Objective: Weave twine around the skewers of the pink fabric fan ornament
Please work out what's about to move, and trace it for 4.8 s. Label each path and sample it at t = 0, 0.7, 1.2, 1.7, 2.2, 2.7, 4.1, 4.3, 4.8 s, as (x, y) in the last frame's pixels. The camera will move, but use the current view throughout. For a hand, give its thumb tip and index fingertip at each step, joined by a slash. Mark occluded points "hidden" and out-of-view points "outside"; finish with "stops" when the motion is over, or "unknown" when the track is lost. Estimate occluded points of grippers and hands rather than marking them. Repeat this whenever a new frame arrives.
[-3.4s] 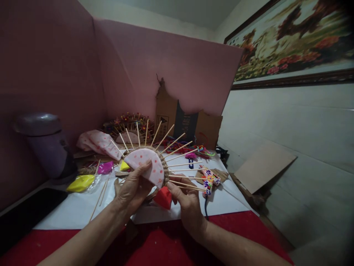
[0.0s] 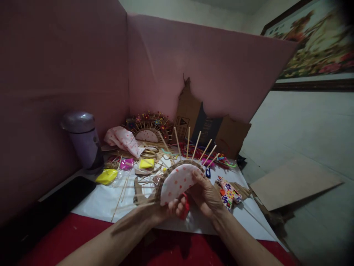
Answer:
pink fabric fan ornament with skewers: (178, 181) (192, 170) (188, 173) stops
right hand: (193, 171)/(190, 170) (204, 169)/(205, 170) (201, 172)/(201, 170) stops

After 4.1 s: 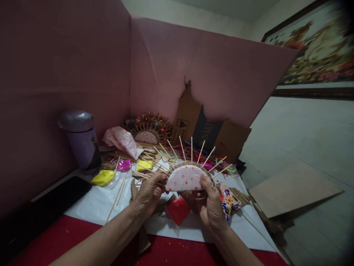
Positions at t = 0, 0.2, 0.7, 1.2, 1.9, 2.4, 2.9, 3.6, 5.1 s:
pink fabric fan ornament with skewers: (187, 177) (187, 176) (187, 176) (187, 177) (188, 176) (187, 177) (188, 176) (178, 161) (175, 161)
floral hot glue gun: (228, 199) (228, 199) (228, 199) (228, 199) (228, 199) (228, 199) (228, 199) (228, 199) (244, 194)
left hand: (166, 176)/(164, 178) (167, 176)/(165, 178) (166, 176)/(164, 177) (166, 177)/(164, 178) (163, 171)/(166, 173) (167, 176)/(167, 176) (166, 174)/(166, 177) (164, 164)/(160, 160) (159, 162)/(154, 162)
right hand: (200, 176)/(200, 175) (201, 176)/(200, 175) (201, 176)/(199, 175) (200, 177)/(199, 176) (201, 177)/(200, 174) (201, 177)/(200, 176) (201, 177)/(201, 174) (194, 178)/(192, 177) (231, 199)/(236, 200)

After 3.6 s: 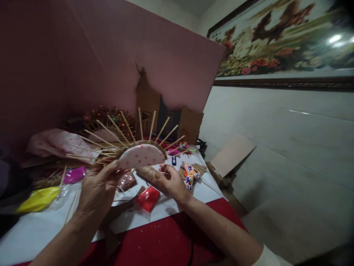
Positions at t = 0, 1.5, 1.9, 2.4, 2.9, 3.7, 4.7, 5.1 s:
pink fabric fan ornament with skewers: (141, 155) (138, 157) (143, 164) (145, 167) (144, 170) (142, 174) stops
floral hot glue gun: (190, 174) (203, 169) (206, 166) (172, 174) (162, 170) (161, 172) stops
left hand: (125, 162)/(120, 159) (120, 162)/(113, 163) (127, 164)/(119, 166) (134, 167)/(130, 164) (133, 167)/(132, 168) (134, 170)/(132, 171) stops
right hand: (159, 168)/(159, 167) (194, 176)/(198, 176) (199, 173)/(199, 174) (163, 192)/(164, 193) (153, 186)/(157, 191) (150, 186)/(157, 193) stops

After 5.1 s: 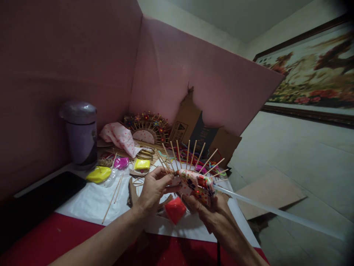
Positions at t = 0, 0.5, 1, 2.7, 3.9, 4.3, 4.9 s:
pink fabric fan ornament with skewers: (181, 181) (181, 182) (181, 183) (183, 183) (183, 182) (186, 183) (182, 170)
floral hot glue gun: (199, 185) (199, 185) (199, 185) (201, 186) (205, 185) (229, 182) (239, 203)
left hand: (177, 174)/(172, 176) (177, 175)/(172, 176) (177, 175)/(172, 177) (178, 175)/(173, 177) (178, 175)/(173, 177) (177, 174)/(171, 175) (168, 165)/(163, 166)
right hand: (189, 195)/(192, 206) (188, 194)/(188, 204) (188, 195)/(187, 203) (191, 196)/(187, 197) (193, 196)/(191, 201) (214, 194)/(219, 218) (239, 212)/(235, 206)

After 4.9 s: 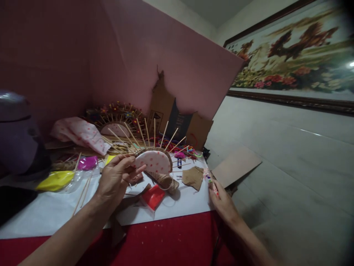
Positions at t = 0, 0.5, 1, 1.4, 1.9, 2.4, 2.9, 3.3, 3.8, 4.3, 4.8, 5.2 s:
pink fabric fan ornament with skewers: (152, 160) (155, 162) (156, 166) (156, 167) (155, 167) (154, 169) (153, 170) (153, 170) (153, 169) (153, 169) (155, 167) (153, 165)
floral hot glue gun: (210, 179) (197, 182) stops
left hand: (137, 158)/(131, 159) (138, 160)/(133, 159) (144, 162)/(141, 164) (146, 163)/(144, 163) (147, 164)/(145, 164) (148, 165)/(144, 167) (147, 164)/(145, 166) (147, 165)/(145, 167) (149, 166)/(146, 165) (148, 164)/(146, 166) (143, 161)/(139, 162) (134, 161)/(132, 161)
right hand: (209, 187)/(207, 182) (197, 181)/(197, 173) (154, 169)/(149, 170) (157, 168)/(151, 167) (158, 167)/(151, 164) (156, 170)/(150, 167) (154, 171)/(148, 167) (153, 172)/(148, 167) (156, 171)/(150, 165) (155, 171)/(149, 165) (159, 182)/(151, 176) (161, 222)/(151, 213)

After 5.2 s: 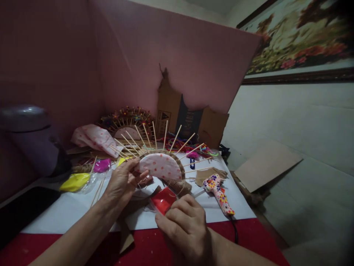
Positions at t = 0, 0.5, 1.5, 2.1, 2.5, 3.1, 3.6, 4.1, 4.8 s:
pink fabric fan ornament with skewers: (159, 165) (159, 160) (153, 160) (156, 161) (156, 162) (157, 163) stops
left hand: (139, 161)/(137, 162) (139, 158)/(136, 157) (130, 160)/(127, 157) (133, 162)/(129, 160) stops
right hand: (167, 230)/(155, 219) (169, 211)/(166, 214) (181, 178)/(183, 174) (183, 174)/(182, 177) (184, 173)/(186, 172) (187, 172)/(185, 173) (185, 176)/(185, 174) (184, 174)/(181, 174) (183, 175)/(181, 177)

